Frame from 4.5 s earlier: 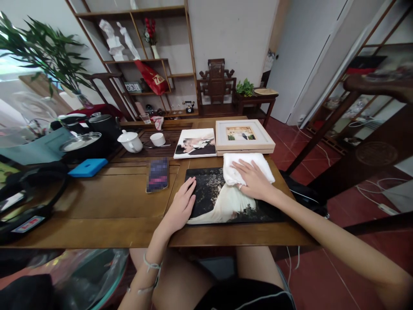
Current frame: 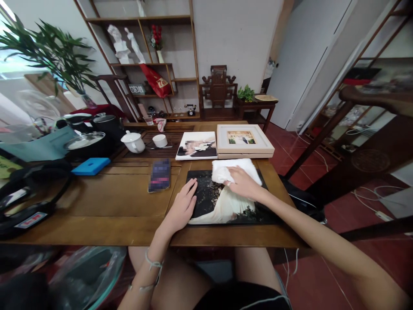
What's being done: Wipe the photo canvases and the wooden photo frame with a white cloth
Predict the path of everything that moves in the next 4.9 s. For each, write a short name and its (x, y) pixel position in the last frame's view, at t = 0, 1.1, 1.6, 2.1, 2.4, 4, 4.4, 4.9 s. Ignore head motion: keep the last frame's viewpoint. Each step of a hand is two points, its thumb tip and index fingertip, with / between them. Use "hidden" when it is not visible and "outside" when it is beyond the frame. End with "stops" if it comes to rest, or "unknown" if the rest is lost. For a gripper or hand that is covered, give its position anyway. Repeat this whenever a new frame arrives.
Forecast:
white folded cloth: hidden (245, 211) (257, 179) (253, 184) (239, 182) (227, 185) (222, 197) (222, 204)

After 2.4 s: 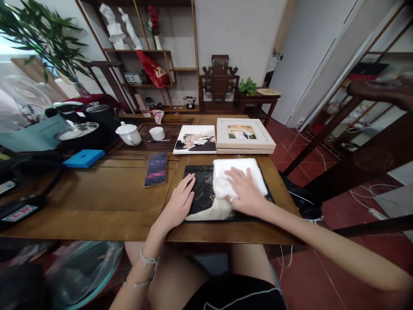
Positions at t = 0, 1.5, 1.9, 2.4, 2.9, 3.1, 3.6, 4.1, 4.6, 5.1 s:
white folded cloth: (239, 178) (226, 181) (221, 193) (220, 201) (204, 165) (220, 165) (247, 178) (226, 177) (222, 214) (237, 174)
right hand: (228, 202)/(218, 186) (209, 204)/(206, 187) (204, 214)/(203, 193) (206, 222)/(201, 201) (191, 170)/(190, 167) (215, 175)/(212, 167) (232, 201)/(222, 182) (214, 193)/(205, 174) (214, 250)/(196, 215) (228, 193)/(216, 176)

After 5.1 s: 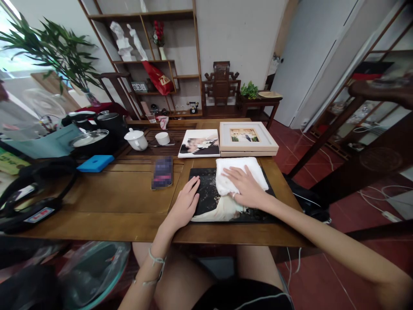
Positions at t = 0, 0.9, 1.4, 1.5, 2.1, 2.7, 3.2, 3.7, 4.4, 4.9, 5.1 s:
white folded cloth: (241, 176) (240, 196) (258, 172) (262, 176) (252, 170) (256, 203) (266, 212) (261, 173) (261, 171) (247, 181) (251, 168)
right hand: (232, 195)/(220, 178) (240, 227)/(216, 204) (251, 186)/(240, 169) (257, 194)/(243, 175) (244, 183)/(236, 167) (251, 217)/(234, 200) (260, 234)/(244, 222) (248, 189)/(240, 171) (249, 186)/(241, 168) (243, 199)/(229, 181) (239, 183)/(233, 167)

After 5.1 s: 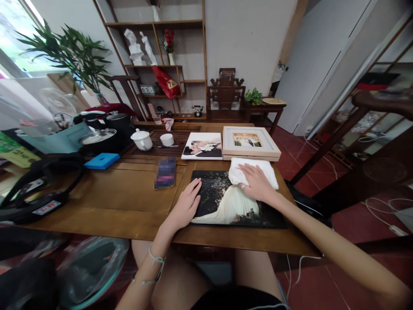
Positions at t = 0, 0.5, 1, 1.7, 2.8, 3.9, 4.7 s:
white folded cloth: (252, 173) (237, 198) (230, 200) (223, 218) (235, 172) (259, 181) (257, 183)
right hand: (240, 187)/(235, 171) (236, 219)/(220, 196) (210, 241)/(202, 208) (203, 246)/(200, 216) (229, 184)/(226, 175) (248, 195)/(241, 177) (250, 196)/(240, 179)

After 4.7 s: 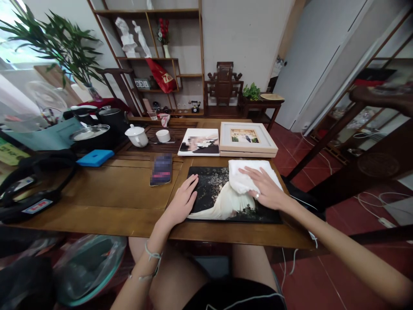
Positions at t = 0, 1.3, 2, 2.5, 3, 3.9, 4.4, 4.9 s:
white folded cloth: (254, 178) (256, 184) (247, 177) (233, 211) (239, 179) (217, 220) (217, 172) (222, 168)
right hand: (247, 192)/(237, 175) (249, 191)/(239, 173) (239, 186)/(230, 170) (233, 240)/(210, 213) (226, 197)/(218, 179) (199, 249)/(195, 213) (204, 174)/(203, 172) (215, 171)/(214, 166)

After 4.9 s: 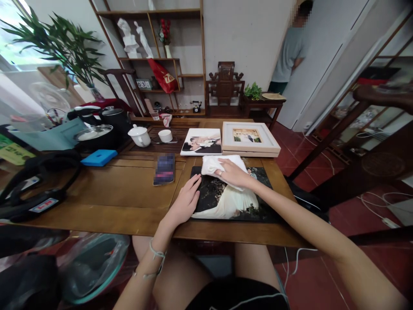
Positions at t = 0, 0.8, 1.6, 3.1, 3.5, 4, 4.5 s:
white folded cloth: (225, 168) (243, 180) (257, 174) (243, 178) (227, 209) (226, 184) (227, 186)
right hand: (217, 170)/(216, 165) (238, 193)/(228, 177) (248, 183)/(242, 170) (235, 191)/(227, 175) (215, 239)/(206, 209) (210, 206)/(206, 185) (213, 195)/(211, 184)

